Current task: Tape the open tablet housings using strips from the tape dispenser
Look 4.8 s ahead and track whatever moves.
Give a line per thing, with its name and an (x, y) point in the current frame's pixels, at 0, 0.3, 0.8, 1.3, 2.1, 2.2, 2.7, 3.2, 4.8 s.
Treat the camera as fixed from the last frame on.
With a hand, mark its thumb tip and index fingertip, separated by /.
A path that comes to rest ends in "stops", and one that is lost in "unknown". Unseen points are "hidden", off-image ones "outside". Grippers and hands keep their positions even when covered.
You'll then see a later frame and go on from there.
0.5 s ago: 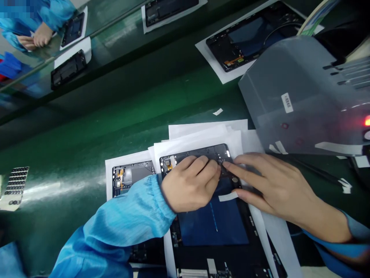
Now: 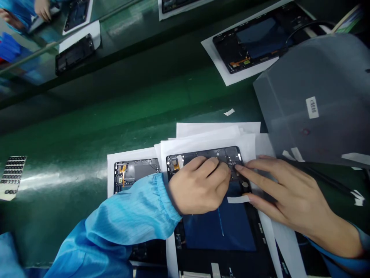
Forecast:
white tape strip: (237, 199) (236, 198) (232, 199) (231, 198) (232, 166) (233, 167) (231, 167) (232, 171) hidden
black tweezers: hidden hidden hidden hidden hidden hidden (252, 178) (248, 184) hidden
left hand: (226, 181)/(229, 173) (227, 181)/(229, 173) (230, 180)/(223, 176) (230, 171)/(227, 170) (228, 181)/(231, 171) stops
right hand: (244, 188)/(239, 170) (244, 188)/(239, 172) (239, 191)/(238, 170) (240, 189)/(237, 171) (243, 174)/(238, 166) (240, 174)/(235, 168) (247, 180)/(234, 170) (243, 194)/(234, 177) (246, 189)/(234, 171)

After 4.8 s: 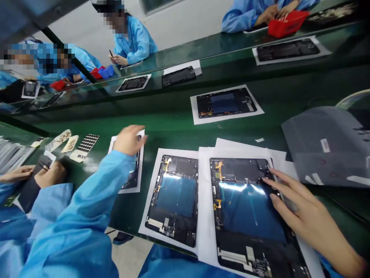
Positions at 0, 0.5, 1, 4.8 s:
open tablet housing on white paper: (225, 103) (219, 100) (252, 201) (254, 215)
right hand: (272, 198)/(263, 181) (270, 195)/(260, 179) (352, 203)/(296, 174) unknown

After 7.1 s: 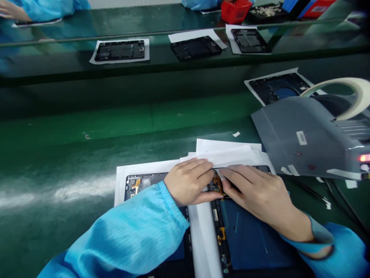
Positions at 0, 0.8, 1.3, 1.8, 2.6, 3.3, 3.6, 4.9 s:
white tape strip: (351, 184) (351, 184) (351, 179) (295, 194) (223, 213) (225, 222) (230, 221) (224, 194)
left hand: (228, 199)/(216, 173) (227, 197)/(215, 174) (211, 187)/(216, 174) (218, 188)/(220, 176) (218, 219)/(221, 195) (219, 221)/(222, 194) (223, 219)/(223, 194) (222, 216)/(226, 193)
right hand: (227, 176)/(223, 174) (227, 182)/(221, 177) (345, 204)/(363, 198) unknown

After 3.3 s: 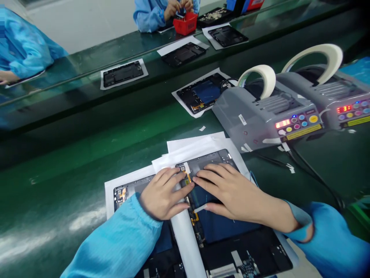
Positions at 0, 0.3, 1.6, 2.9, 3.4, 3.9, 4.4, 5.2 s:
white tape strip: (200, 208) (200, 206) (190, 183) hidden hidden hidden hidden hidden
white tape strip: (285, 147) (285, 147) hidden (285, 156) (242, 186) (242, 189) (250, 184) (240, 180)
black tweezers: hidden hidden hidden (304, 166) (253, 183) (253, 185) (257, 184) hidden
left hand: (190, 208)/(193, 185) (192, 206)/(194, 184) (196, 203)/(197, 183) (190, 195)/(197, 183) (232, 171)/(220, 169) (223, 166)/(219, 167) (230, 170)/(228, 170) (228, 169)/(224, 173)
right hand: (204, 204)/(195, 180) (204, 201)/(194, 180) (211, 185)/(196, 186) (287, 166)/(281, 162) (242, 182)/(238, 168) (241, 186)/(235, 170) (247, 184)/(238, 171) (238, 180)/(231, 166)

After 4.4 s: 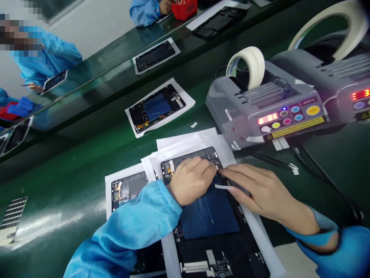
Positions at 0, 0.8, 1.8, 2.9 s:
white tape strip: (223, 187) (216, 186) (213, 161) (211, 164)
left hand: (214, 170)/(214, 169) (211, 168)/(209, 172) (210, 177)/(210, 169) (211, 178)/(209, 170)
right hand: (228, 185)/(221, 171) (221, 180)/(216, 165) (223, 169)/(215, 162) (226, 177)/(218, 173)

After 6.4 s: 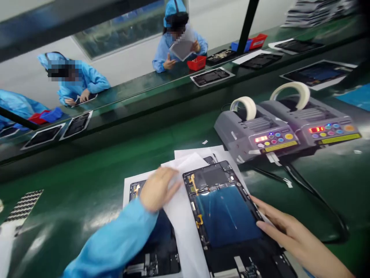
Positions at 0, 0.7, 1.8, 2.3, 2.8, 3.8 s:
open tablet housing on white paper: (225, 220) (223, 228) (214, 229) stops
white tape strip: (271, 158) (271, 158) (272, 158) (226, 169) (183, 178) (181, 182)
left hand: (186, 174)/(184, 167) (203, 154)/(206, 151) (176, 167)/(178, 163) (184, 198)/(183, 185) stops
right hand: (253, 220)/(241, 198) (255, 228)/(242, 201) (279, 168)/(273, 158) unknown

